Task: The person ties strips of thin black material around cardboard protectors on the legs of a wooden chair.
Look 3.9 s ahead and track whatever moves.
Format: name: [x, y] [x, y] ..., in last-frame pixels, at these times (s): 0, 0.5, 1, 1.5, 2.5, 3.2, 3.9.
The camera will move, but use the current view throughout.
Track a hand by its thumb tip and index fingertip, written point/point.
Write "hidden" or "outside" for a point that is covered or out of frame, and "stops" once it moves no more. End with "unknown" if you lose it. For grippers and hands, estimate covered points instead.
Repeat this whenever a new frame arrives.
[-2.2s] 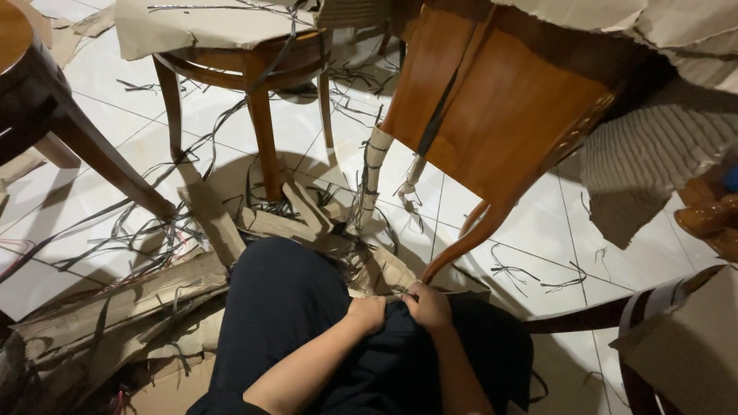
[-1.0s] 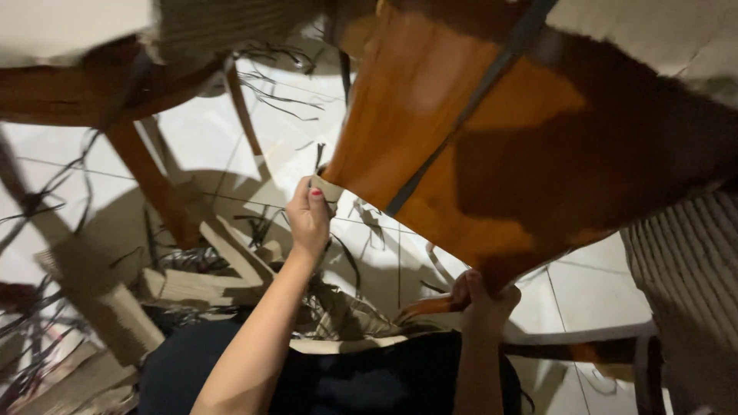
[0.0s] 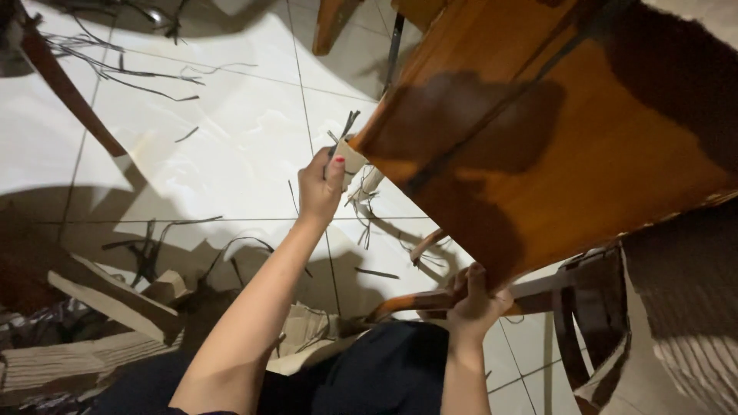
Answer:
glossy wooden chair with curved legs: [530, 144] [513, 144] [513, 141] [498, 141] stops
left hand: [338, 158]/[345, 163] [341, 136]/[339, 129] [378, 246]/[373, 203] [362, 352]/[358, 342] [312, 408]/[303, 371] outside/[312, 385] [345, 412]/[324, 385]
right hand: [473, 267]/[473, 279] [464, 248]/[456, 263] [416, 265]/[439, 262] [369, 341]/[374, 331] [311, 381]/[313, 375] [279, 346]/[275, 342] [190, 345]/[169, 301]

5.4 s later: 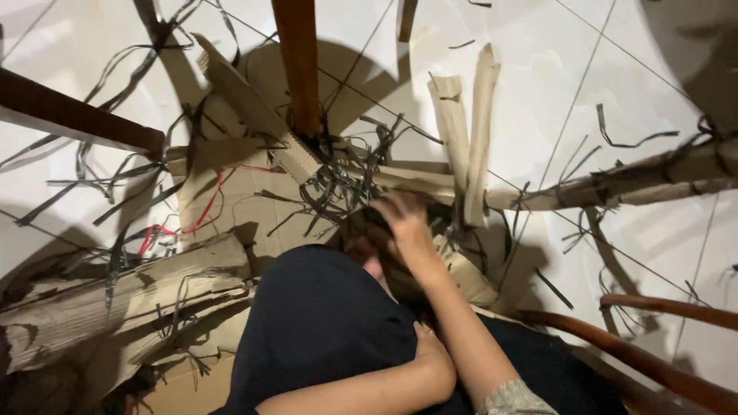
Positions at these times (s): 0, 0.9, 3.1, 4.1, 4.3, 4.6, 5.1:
thin black tie strip: hidden [551, 257] outside [523, 369] [503, 351] [555, 373] outside
left hand: [450, 363]/[440, 329] [444, 354]/[448, 330] [340, 188]/[360, 174] [445, 330]/[445, 330] [467, 334]/[475, 327] [557, 366]/[590, 367] outside
right hand: [385, 232]/[380, 198] [577, 278]/[577, 274] outside [499, 370]/[512, 358] [502, 356]/[506, 350] [541, 366]/[550, 365] [600, 409]/outside

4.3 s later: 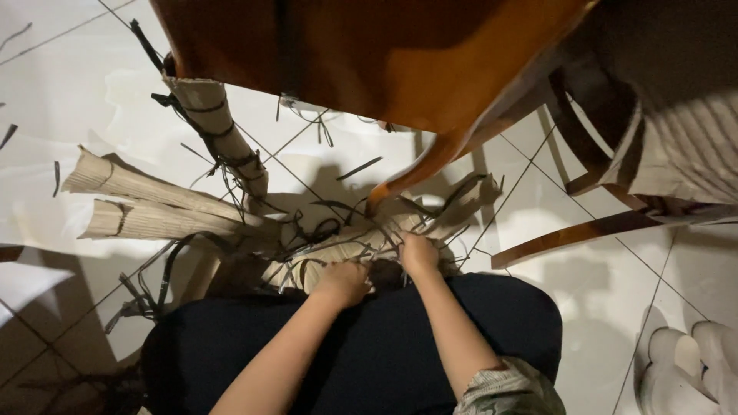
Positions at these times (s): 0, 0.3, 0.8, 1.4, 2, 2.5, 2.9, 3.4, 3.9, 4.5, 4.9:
glossy wooden chair with curved legs: [369, 58] [369, 58] [369, 58] [369, 58] [369, 58] [369, 58] outside outside outside outside outside
brown cardboard leg protector: [352, 251] [352, 251] [352, 251] [384, 219] [377, 192] [369, 193] [369, 201] [384, 200] [369, 156] [381, 139] [378, 128]
thin black tie strip: [398, 240] [402, 249] [433, 227] [390, 227] [385, 200] [379, 206] [384, 225] [390, 225] [383, 176] [390, 162] [407, 127]
left hand: [369, 282]/[368, 267] [388, 264]/[396, 237] [412, 244]/[427, 201] [363, 265]/[360, 231] [360, 259]/[359, 241] [359, 249]/[355, 242] [291, 217]/[280, 189] [261, 136]/[227, 124] [241, 70]/[213, 64] [243, 67]/[202, 29] [231, 68]/[178, 16]
right hand: [401, 244]/[399, 236] [401, 245]/[404, 235] [429, 242]/[442, 215] [403, 176]/[398, 180] [394, 155]/[397, 160] [381, 139]/[398, 133] [379, 141]/[421, 137] [390, 146]/[423, 136] [376, 98]/[396, 96] [381, 82]/[411, 70] [384, 77]/[414, 78]

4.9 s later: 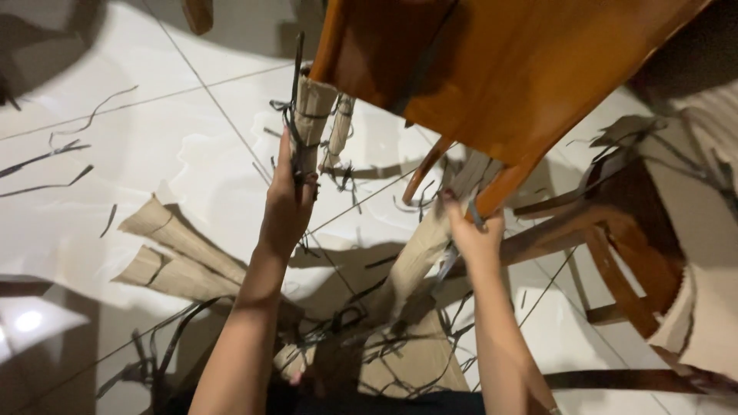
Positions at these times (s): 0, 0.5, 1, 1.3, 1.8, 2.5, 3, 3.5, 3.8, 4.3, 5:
glossy wooden chair with curved legs: [484, 63] [471, 92] [471, 100] [461, 120] [457, 147] [489, 167] [493, 171] [495, 156] [495, 156] [495, 156] [507, 175]
brown cardboard leg protector: [427, 242] [425, 239] [416, 233] [416, 233] [416, 233] [402, 259] [398, 267] [479, 363] [454, 389] [441, 398] outside
thin black tie strip: [455, 248] [485, 219] hidden hidden hidden hidden hidden hidden hidden hidden hidden
left hand: [316, 175]/[287, 132] [315, 176]/[285, 138] [332, 186]/[307, 146] [328, 203]/[302, 161] [334, 233]/[296, 194] [320, 264]/[287, 239] [319, 264]/[290, 240] [374, 333]/[349, 316] [406, 335]/[411, 315] [426, 352]/[427, 316] [433, 368]/[429, 330]
right hand: [443, 201]/[468, 206] [442, 206]/[470, 213] [384, 340]/[401, 319] [417, 288]/[437, 280] [411, 292]/[420, 290] [352, 312]/[368, 278] [380, 320]/[379, 314] [529, 347]/[534, 346] [495, 280]/[484, 285] [462, 307]/[471, 292] [465, 366]/[483, 373]

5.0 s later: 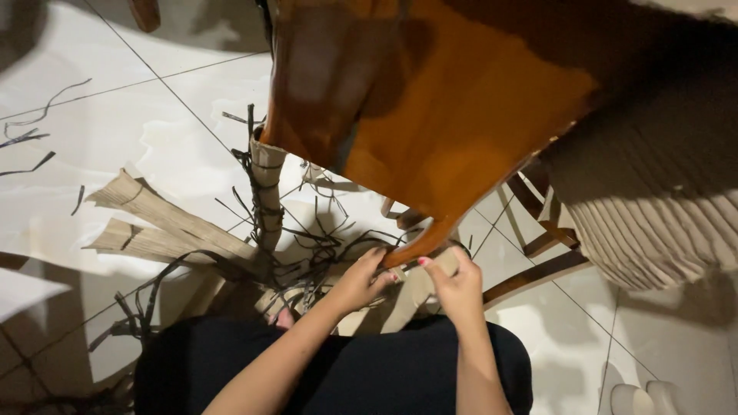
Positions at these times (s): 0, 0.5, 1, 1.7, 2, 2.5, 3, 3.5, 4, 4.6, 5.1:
glossy wooden chair with curved legs: [427, 98] [421, 88] [417, 72] [397, 89] stops
brown cardboard leg protector: [415, 290] [392, 308] [396, 308] [379, 260] [384, 252] [387, 249] [381, 246] [378, 246] [381, 244] [376, 243] [371, 242]
thin black tie strip: hidden hidden hidden [430, 261] [427, 257] [441, 256] [435, 256] hidden hidden [395, 221] [396, 242]
left hand: [395, 276]/[390, 250] [383, 277]/[380, 274] [372, 279]/[366, 263] [384, 252]/[378, 245] [389, 244]/[382, 231] [388, 243]/[375, 236] [383, 253]/[381, 236] [401, 256]/[394, 223] [383, 231]/[402, 241] [382, 237]/[386, 224] [399, 268]/[394, 271]
right hand: [417, 259]/[431, 264] [398, 264]/[416, 240] [412, 276]/[423, 282] [403, 248]/[411, 245] [398, 242]/[405, 241] [408, 247]/[423, 248] [419, 246]/[426, 235] [429, 247]/[432, 229] [415, 247]/[414, 231] [418, 243]/[406, 239] [409, 252]/[400, 233]

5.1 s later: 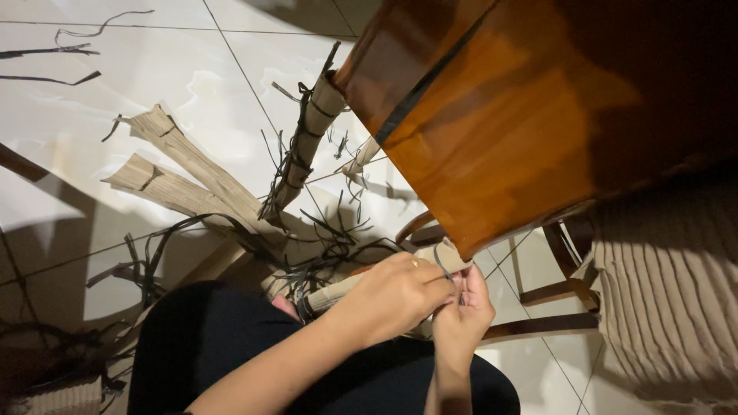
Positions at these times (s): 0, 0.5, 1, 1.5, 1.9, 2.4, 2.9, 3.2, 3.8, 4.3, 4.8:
brown cardboard leg protector: [429, 261] [452, 260] [439, 251] [435, 264] [434, 259] [438, 258] [439, 256] stops
thin black tie strip: [443, 265] [464, 285] [463, 287] [414, 254] [403, 240] [418, 243] [436, 279] [464, 290] [465, 287] [458, 290] [447, 295]
left hand: [446, 293]/[438, 294] [443, 299]/[466, 282] [454, 290]/[456, 283] [439, 277]/[435, 247] [434, 271]/[431, 238] [444, 274]/[440, 234] [438, 297]/[444, 287] [443, 336]/[460, 289] [445, 287]/[458, 280] [446, 293]/[456, 289] [440, 298]/[451, 296]
right hand: [449, 277]/[446, 257] [467, 291]/[474, 278] [448, 311]/[445, 305] [437, 274]/[452, 258] [428, 271]/[450, 232] [435, 272]/[451, 262] [452, 267]/[446, 269] [452, 272]/[450, 264] [447, 300]/[441, 294] [470, 297]/[466, 277] [452, 289]/[454, 279]

